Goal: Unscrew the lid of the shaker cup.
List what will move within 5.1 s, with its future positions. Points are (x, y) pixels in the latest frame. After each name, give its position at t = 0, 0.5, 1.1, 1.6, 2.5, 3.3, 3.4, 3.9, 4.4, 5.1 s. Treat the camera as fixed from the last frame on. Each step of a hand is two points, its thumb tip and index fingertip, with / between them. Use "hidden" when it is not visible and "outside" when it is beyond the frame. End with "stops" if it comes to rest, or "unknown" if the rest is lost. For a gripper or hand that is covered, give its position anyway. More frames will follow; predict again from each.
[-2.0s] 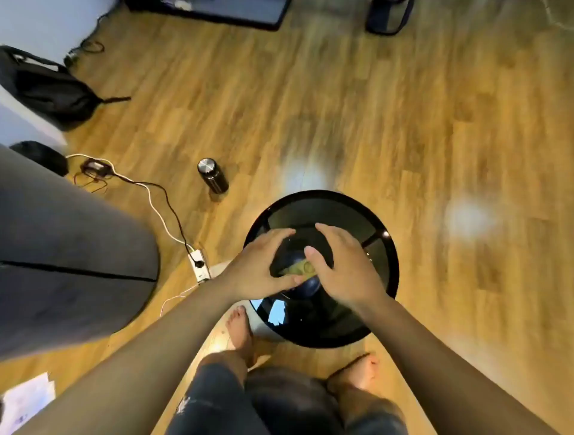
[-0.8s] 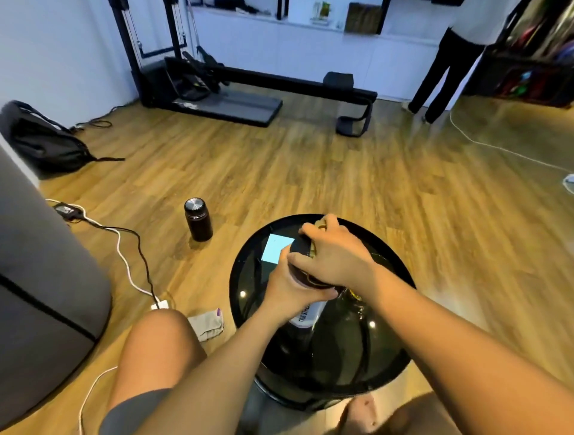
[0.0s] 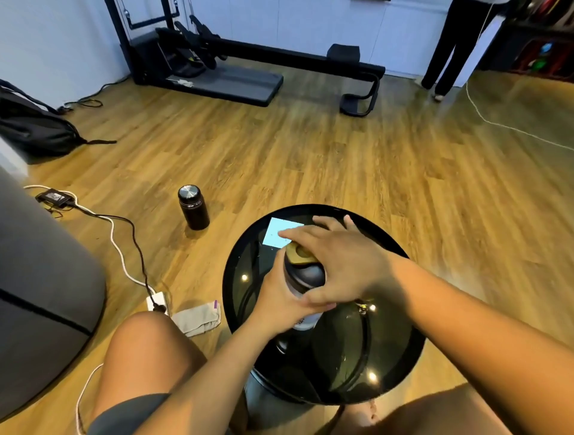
translucent plastic shaker cup: (303, 311) (305, 313) (304, 315) (306, 318) (305, 316) (306, 313) (306, 313) (305, 315) (305, 317) (307, 322)
left hand: (334, 304)/(309, 247) (334, 303)/(307, 248) (333, 305)/(303, 253) (335, 308)/(313, 252) (333, 306)/(309, 253) (336, 306)/(307, 252) (336, 307)/(308, 250) (336, 309)/(306, 254) (337, 308)/(307, 256) (332, 302)/(312, 264)
right hand: (297, 295)/(281, 233) (297, 292)/(282, 256) (282, 280)/(277, 235) (278, 287)/(277, 260) (300, 295)/(284, 257) (286, 260)/(303, 238) (291, 285)/(289, 259) (297, 279)/(294, 247) (291, 280)/(286, 265) (287, 274)/(281, 265)

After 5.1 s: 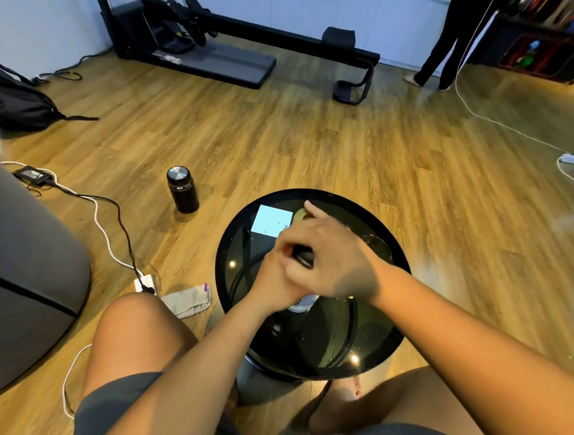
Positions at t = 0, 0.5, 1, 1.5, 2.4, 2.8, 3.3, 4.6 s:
translucent plastic shaker cup: (302, 300) (309, 265) (308, 265) (306, 264) (298, 298) stops
black shaker lid with gold flip cap: (310, 246) (323, 240) (336, 234) (326, 235) (301, 245) (304, 249) (302, 246) (307, 247)
left hand: (328, 280)/(308, 244) (333, 284)/(308, 229) (332, 292)/(300, 215) (333, 279)/(304, 211) (330, 285)/(289, 230) (330, 285)/(296, 231) (328, 288)/(294, 224) (326, 286)/(297, 231)
right hand: (286, 251)/(280, 242) (323, 234)/(317, 204) (330, 194)/(330, 183) (334, 192)/(331, 176) (283, 257)/(293, 210) (278, 223)/(299, 208) (279, 259)/(293, 217) (276, 228)/(292, 205)

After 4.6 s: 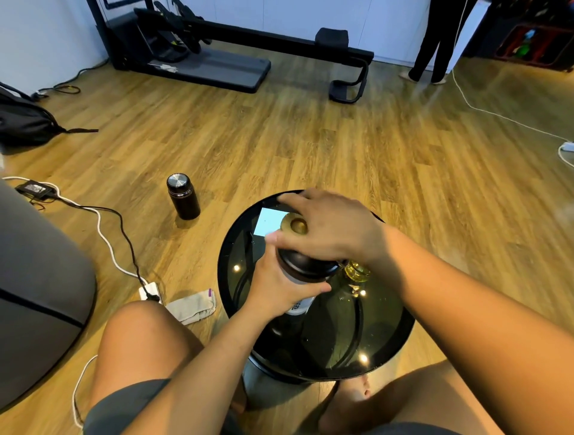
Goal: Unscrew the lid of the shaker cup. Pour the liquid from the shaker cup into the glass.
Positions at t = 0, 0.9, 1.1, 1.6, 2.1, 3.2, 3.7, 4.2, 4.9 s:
translucent plastic shaker cup: (300, 300) (301, 303) (301, 303) (305, 268) (306, 270) (317, 282) (322, 262) (332, 245) (331, 233)
black shaker lid with gold flip cap: (306, 248) (303, 254) (305, 252) (353, 240) (372, 304) (357, 311) (351, 309) (346, 308) (345, 306)
left hand: (327, 287)/(295, 233) (328, 289)/(292, 235) (330, 288)/(297, 230) (331, 290)/(295, 230) (321, 299)/(297, 238) (335, 301)/(318, 244) (339, 289)/(336, 223) (345, 272)/(357, 215) (345, 265)/(356, 216)
right hand: (274, 231)/(289, 207) (266, 277)/(269, 238) (284, 279)/(281, 218) (337, 265)/(336, 205) (365, 324)/(392, 306) (355, 336)/(382, 299) (370, 304)/(374, 291) (369, 304)/(368, 291) (368, 303)/(367, 290)

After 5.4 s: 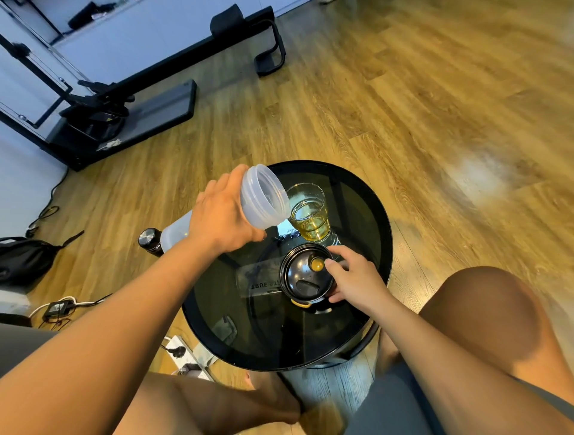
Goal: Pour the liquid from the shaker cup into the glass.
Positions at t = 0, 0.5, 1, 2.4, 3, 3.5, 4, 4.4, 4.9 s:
translucent plastic shaker cup: (230, 212) (227, 209) (224, 206) (220, 201) (218, 200) stops
black shaker lid with gold flip cap: (309, 274) (308, 275) (308, 275) (307, 276) (307, 276) (325, 268) (347, 250) (361, 240) (360, 243)
left hand: (265, 236)/(251, 177) (262, 234)/(252, 172) (260, 233)/(250, 166) (257, 228)/(249, 159) (256, 226)/(248, 157) (258, 226)/(248, 156) (259, 224)/(249, 155) stops
right hand: (328, 259)/(326, 245) (327, 258)/(326, 244) (327, 258)/(325, 246) (327, 259)/(325, 247) (325, 260)/(327, 253) (345, 238)/(331, 249) (370, 225)/(345, 232) (384, 219)/(357, 222) (389, 216)/(353, 226)

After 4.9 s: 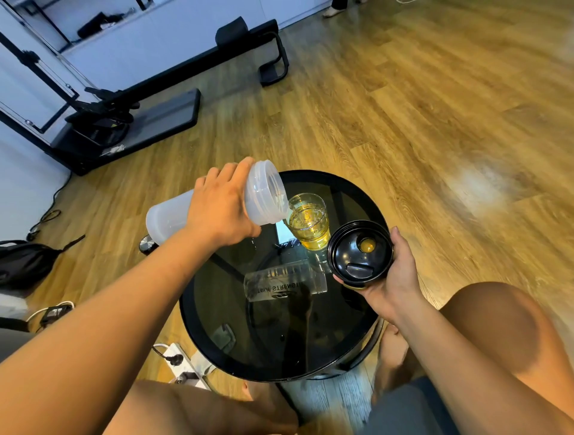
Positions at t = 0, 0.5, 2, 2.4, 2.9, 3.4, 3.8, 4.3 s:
translucent plastic shaker cup: (220, 205) (220, 204) (215, 190) (213, 177) (223, 158) (219, 168) (221, 235) (212, 269)
black shaker lid with gold flip cap: (361, 254) (359, 254) (356, 255) (355, 255) (354, 255) (356, 256) (353, 261) (338, 277)
left hand: (257, 231)/(250, 162) (258, 230)/(252, 162) (254, 218)/(256, 152) (255, 208)/(265, 145) (257, 192)/(285, 156) (263, 194)/(265, 139) (248, 229)/(190, 203) (235, 268)/(189, 239)
right hand: (389, 228)/(353, 236) (388, 229)/(351, 237) (385, 229)/(349, 237) (383, 230)/(349, 237) (383, 229)/(349, 236) (382, 230)/(348, 236) (377, 233)/(340, 244) (350, 252)/(324, 261)

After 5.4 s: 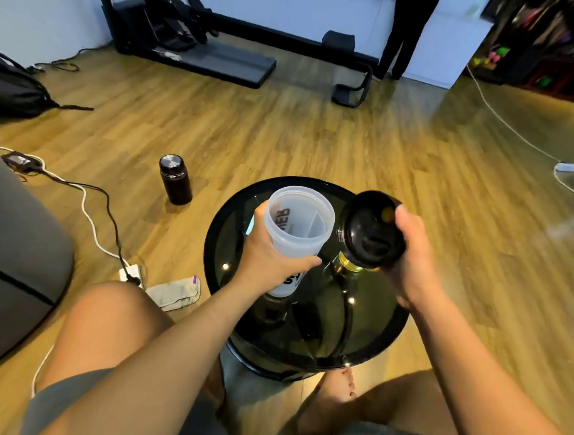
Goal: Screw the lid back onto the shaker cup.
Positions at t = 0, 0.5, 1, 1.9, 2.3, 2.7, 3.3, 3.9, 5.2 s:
translucent plastic shaker cup: (294, 240) (284, 255) (280, 256) (282, 256) (280, 260) (282, 263) (282, 256) (283, 262) (286, 261)
black shaker lid with gold flip cap: (372, 231) (290, 208) (287, 209) (295, 206) (291, 212) (289, 211) (294, 210) (295, 212) (293, 205)
left hand: (322, 261)/(284, 201) (320, 262)/(282, 202) (320, 258)/(279, 193) (310, 253)/(285, 196) (313, 254)/(285, 196) (314, 260)/(288, 199) (306, 255)/(295, 200) (315, 255)/(288, 195) (325, 244)/(287, 198)
right hand: (393, 211)/(382, 212) (272, 243)/(290, 191) (266, 241)/(283, 193) (278, 229)/(282, 177) (276, 237)/(273, 183) (276, 238)/(272, 183) (277, 220)/(279, 182) (279, 199)/(278, 178) (275, 188)/(293, 185)

